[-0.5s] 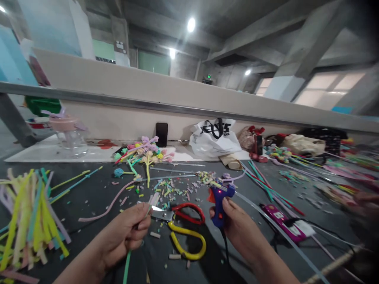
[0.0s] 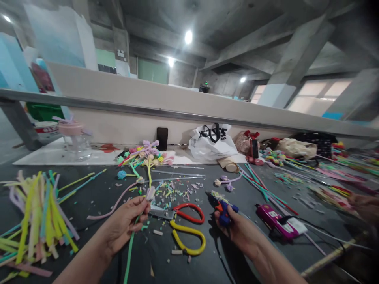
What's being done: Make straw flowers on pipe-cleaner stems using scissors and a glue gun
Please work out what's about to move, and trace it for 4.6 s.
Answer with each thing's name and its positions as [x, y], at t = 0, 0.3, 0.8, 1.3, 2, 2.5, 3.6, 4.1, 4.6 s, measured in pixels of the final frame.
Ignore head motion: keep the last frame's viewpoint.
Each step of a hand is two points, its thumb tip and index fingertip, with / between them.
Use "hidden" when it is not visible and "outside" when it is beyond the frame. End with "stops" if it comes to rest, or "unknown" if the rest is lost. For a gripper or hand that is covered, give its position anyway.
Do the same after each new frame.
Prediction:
red and yellow scissors: [179, 220] [179, 220] [179, 220] [179, 220] [179, 220] [179, 220] [189, 231] [171, 229] [176, 224]
green pipe-cleaner stem with straw flower: [134, 232] [127, 230] [126, 231] [128, 226] [126, 221] [121, 224] [122, 219] [127, 221] [128, 222]
small light-blue straw piece: hidden hidden hidden hidden hidden hidden [137, 188] [144, 191] [147, 191]
left hand: [151, 203]/[147, 208] [145, 198]/[143, 202] [145, 194]/[140, 204] [143, 194]/[138, 200] [139, 190]/[139, 191] [140, 190]/[134, 198] [135, 188]/[131, 193] [140, 189]/[136, 194] [141, 190]/[140, 192]
right hand: [225, 207]/[222, 207] [226, 219]/[224, 222] [187, 196]/[184, 199] [180, 187]/[180, 184] [154, 188]/[154, 188] [167, 199]/[161, 200] [186, 244]/[174, 226] [162, 219]/[160, 234] [164, 213]/[167, 228]

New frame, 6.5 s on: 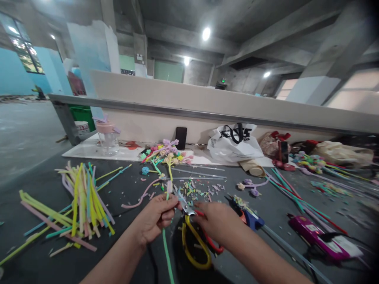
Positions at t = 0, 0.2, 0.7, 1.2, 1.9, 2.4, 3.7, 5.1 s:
green pipe-cleaner stem with straw flower: [163, 230] [166, 234] [165, 229] [164, 232] [164, 238] [161, 242] [166, 238] [170, 228]
small light-blue straw piece: [181, 199] [181, 199] [190, 196] [190, 202] [185, 204] [185, 209] [183, 194] hidden
left hand: [179, 200]/[177, 205] [182, 205]/[179, 208] [179, 195]/[177, 202] [180, 201]/[176, 208] [184, 208]/[181, 211] [184, 214]/[182, 216] [182, 197]/[178, 205] [177, 198]/[179, 204]
right hand: [195, 217]/[193, 208] [184, 206]/[182, 203] [194, 196]/[194, 199] [194, 201]/[194, 203] [191, 201]/[190, 204] [191, 205]/[192, 208] [188, 212]/[187, 216] [252, 226]/[252, 227]

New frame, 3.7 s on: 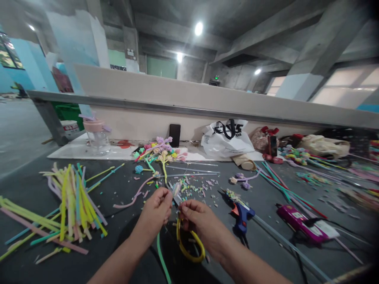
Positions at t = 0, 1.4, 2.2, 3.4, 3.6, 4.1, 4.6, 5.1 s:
blue hot glue gun: [242, 214] [243, 213] [227, 213] [217, 220] [218, 221] [221, 217] [217, 222] [220, 221]
green pipe-cleaner stem with straw flower: [159, 234] [163, 224] [160, 235] [163, 237] stops
left hand: [175, 194]/[171, 202] [170, 194]/[172, 200] [174, 201]/[173, 211] [175, 203]/[174, 213] stops
right hand: [181, 208]/[181, 211] [243, 217]/[243, 218] [221, 230]/[215, 217] [210, 234]/[206, 224] [210, 233]/[207, 230] [211, 230]/[209, 217] [211, 236]/[207, 232] [213, 235]/[210, 222]

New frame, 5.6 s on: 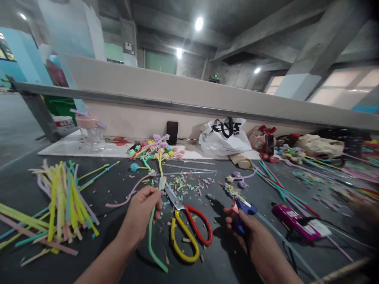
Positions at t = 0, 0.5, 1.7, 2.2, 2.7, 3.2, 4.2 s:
blue hot glue gun: [241, 210] [239, 215] [237, 220] stops
green pipe-cleaner stem with straw flower: [151, 225] [144, 214] [147, 220] [149, 229] [148, 234] stops
left hand: [162, 193]/[160, 200] [152, 184]/[149, 191] [156, 188]/[154, 197] [160, 196]/[161, 202] [159, 197]/[163, 203] [160, 197]/[165, 200] [161, 197]/[167, 199]
right hand: [235, 210]/[229, 210] [239, 219]/[235, 219] [171, 176]/[171, 183] [175, 184]/[176, 185] [171, 187]/[169, 190] [172, 186]/[171, 188] [172, 188]/[173, 189]

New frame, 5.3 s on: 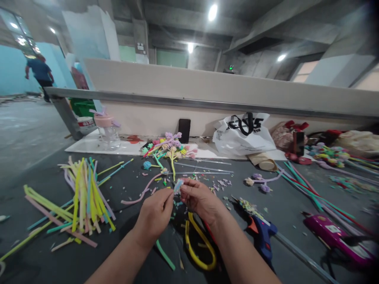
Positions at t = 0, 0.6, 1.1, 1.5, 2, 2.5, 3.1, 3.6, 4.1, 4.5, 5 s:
green pipe-cleaner stem with straw flower: [158, 238] [158, 241] [168, 219] [168, 217] [191, 219] [188, 223] [187, 220] [187, 220] [189, 218] [188, 226] [192, 228]
left hand: [172, 196]/[177, 197] [174, 202]/[181, 204] [176, 187]/[177, 195] [177, 189]/[179, 193] [174, 188]/[173, 191] [173, 189]/[172, 194] [171, 184]/[170, 186] [172, 186]/[171, 189] [168, 184]/[170, 183] [167, 182]/[171, 180] [167, 182]/[169, 184]
right hand: [182, 187]/[180, 182] [182, 192]/[186, 187] [179, 186]/[172, 192] [179, 186]/[175, 188] [177, 186]/[179, 192] [177, 191]/[173, 195] [179, 189]/[173, 193] [179, 189]/[175, 190] [179, 186]/[178, 192] [175, 192]/[174, 199] [172, 189]/[172, 188]

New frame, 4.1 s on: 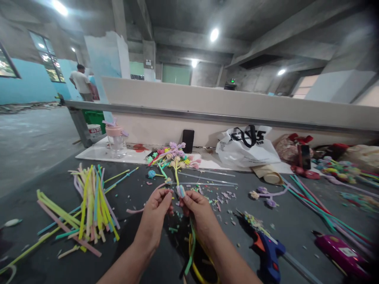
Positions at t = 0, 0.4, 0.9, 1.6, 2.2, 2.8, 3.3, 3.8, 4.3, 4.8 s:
green pipe-cleaner stem with straw flower: [193, 230] [192, 238] [196, 241] [191, 239] [191, 240] [191, 240] [191, 239] [191, 235] [182, 226] [161, 207]
left hand: [173, 194]/[174, 194] [172, 193]/[175, 190] [171, 192]/[173, 195] [172, 197]/[174, 193] [175, 201]/[175, 190] [172, 195]/[175, 190] [173, 195]/[175, 192] [184, 198]/[188, 198] [189, 192]/[187, 194] [176, 202]/[171, 205]
right hand: [183, 196]/[182, 203] [180, 203]/[179, 210] [177, 200]/[176, 199] [179, 199]/[179, 206] [179, 199]/[178, 206] [179, 199]/[175, 206] [180, 197]/[176, 204] [183, 195]/[188, 198] [181, 200]/[189, 197] [180, 201]/[182, 190]

